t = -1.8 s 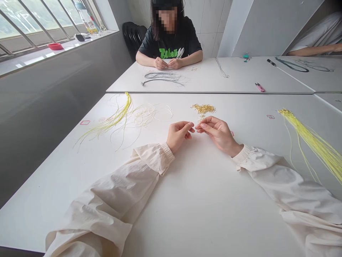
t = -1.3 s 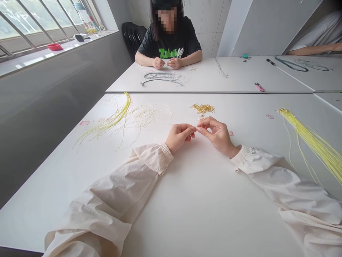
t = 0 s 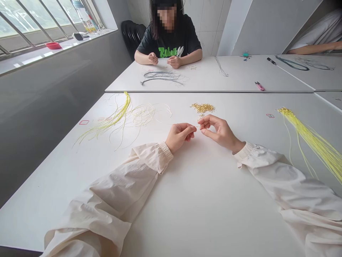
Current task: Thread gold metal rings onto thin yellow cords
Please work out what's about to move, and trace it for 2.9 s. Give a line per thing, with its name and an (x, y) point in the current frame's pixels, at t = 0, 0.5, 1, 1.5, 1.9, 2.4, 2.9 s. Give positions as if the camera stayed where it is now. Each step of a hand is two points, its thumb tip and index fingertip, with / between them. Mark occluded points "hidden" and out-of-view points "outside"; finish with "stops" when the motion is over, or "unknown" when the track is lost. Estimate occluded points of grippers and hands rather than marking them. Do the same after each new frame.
thin pale yellow cord: (198, 128) (197, 128) (198, 128) (198, 129) (198, 126) (193, 128) (212, 146)
left hand: (196, 127)/(196, 134) (196, 126)/(196, 133) (196, 126)/(198, 132) (198, 129)/(197, 136) (195, 127)/(196, 133) (206, 143)/(210, 144) (207, 148)/(210, 152)
right hand: (201, 130)/(199, 125) (199, 129)/(200, 131) (199, 127)/(199, 131) (198, 129)/(200, 133) (207, 118)/(202, 124) (201, 122)/(185, 129) (218, 107)/(214, 104)

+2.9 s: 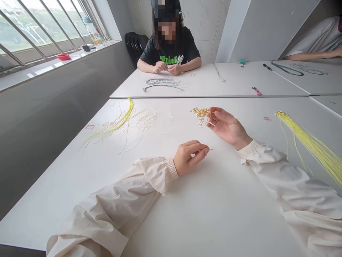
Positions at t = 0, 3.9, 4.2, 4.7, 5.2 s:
thin pale yellow cord: (212, 148) (205, 146) (198, 143) (166, 118) (194, 145)
left hand: (207, 151)/(210, 155) (197, 147)/(198, 154) (198, 142)/(200, 152) (104, 76)/(113, 85) (174, 121)/(174, 127)
right hand: (216, 112)/(213, 109) (229, 189)/(218, 179) (198, 153)/(194, 145) (205, 148)/(204, 152) (205, 151)/(202, 153)

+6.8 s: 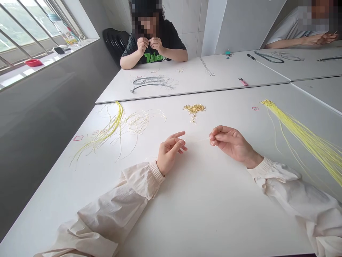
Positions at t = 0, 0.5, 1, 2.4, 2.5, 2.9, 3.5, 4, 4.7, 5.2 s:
thin pale yellow cord: (198, 141) (193, 140) (188, 136) (188, 142) (188, 141) (189, 141) (189, 141) (186, 136) (184, 136) (188, 139)
left hand: (185, 141)/(187, 148) (189, 141)/(196, 145) (184, 137)/(188, 141) (186, 140)/(190, 144) (183, 138)/(189, 141) (186, 142)/(191, 147) (190, 142)/(188, 149) (184, 136)/(183, 143) (182, 134)/(182, 141) (189, 141)/(187, 148)
right hand: (216, 136)/(215, 136) (195, 144)/(195, 140) (190, 129)/(192, 132) (191, 142)/(192, 146) (190, 141)/(192, 146) (192, 142)/(194, 146) (191, 141)/(192, 144) (189, 135)/(189, 137) (192, 139)/(189, 142) (189, 136)/(190, 139)

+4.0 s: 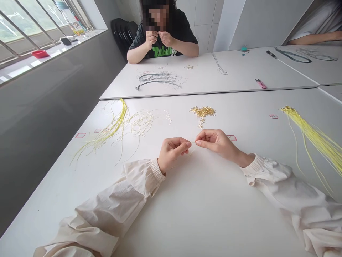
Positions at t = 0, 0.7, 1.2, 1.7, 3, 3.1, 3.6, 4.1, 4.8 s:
thin pale yellow cord: (193, 143) (191, 143) (195, 147) (190, 144) (192, 146) (191, 146) (195, 154) (196, 156) (197, 159)
left hand: (191, 143)/(190, 150) (189, 141)/(188, 148) (196, 149)/(193, 156) (190, 140)/(189, 148) (192, 143)/(191, 150) (192, 144)/(191, 150) (194, 146)/(193, 152) (196, 148)/(194, 153) (193, 146)/(192, 152)
right hand: (197, 143)/(197, 145) (199, 147)/(196, 151) (196, 144)/(198, 147) (198, 149)/(195, 153) (198, 147)/(195, 151) (197, 147)/(195, 151) (196, 144)/(196, 147) (196, 146)/(198, 149) (197, 150)/(198, 153)

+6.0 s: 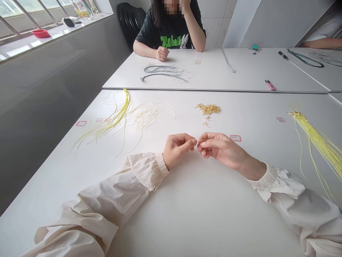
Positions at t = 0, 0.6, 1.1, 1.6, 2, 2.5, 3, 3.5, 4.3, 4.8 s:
left hand: (198, 141)/(196, 147) (198, 138)/(196, 145) (199, 140)/(197, 146) (199, 141)/(197, 147) (196, 140)/(199, 147) (200, 143)/(198, 149) (200, 142)/(198, 149) (199, 138)/(197, 145) (200, 147)/(197, 154) (202, 149)/(199, 155)

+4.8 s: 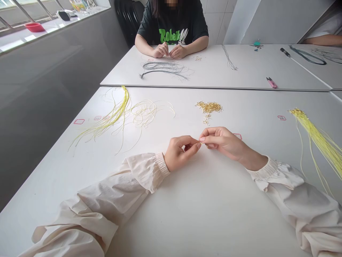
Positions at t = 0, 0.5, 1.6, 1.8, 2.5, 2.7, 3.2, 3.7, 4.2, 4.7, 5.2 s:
thin pale yellow cord: (200, 142) (198, 136) (200, 136) (201, 137) (202, 138) (202, 138) (202, 135) (201, 136) (201, 143) (203, 143) (200, 136)
left hand: (201, 145)/(199, 151) (198, 134)/(196, 141) (201, 136)/(198, 144) (201, 136)/(199, 143) (203, 138)/(200, 145) (202, 138)/(200, 145) (201, 133)/(199, 140) (201, 134)/(198, 141) (203, 145)/(199, 152) (204, 144)/(200, 151) (201, 136)/(198, 143)
right hand: (200, 139)/(203, 144) (200, 140)/(202, 141) (202, 135)/(204, 139) (204, 137)/(205, 140) (205, 138)/(206, 142) (205, 138)/(206, 141) (206, 141)/(207, 137) (207, 140)/(204, 143) (202, 140)/(203, 144) (204, 141)/(207, 145) (203, 136)/(203, 137)

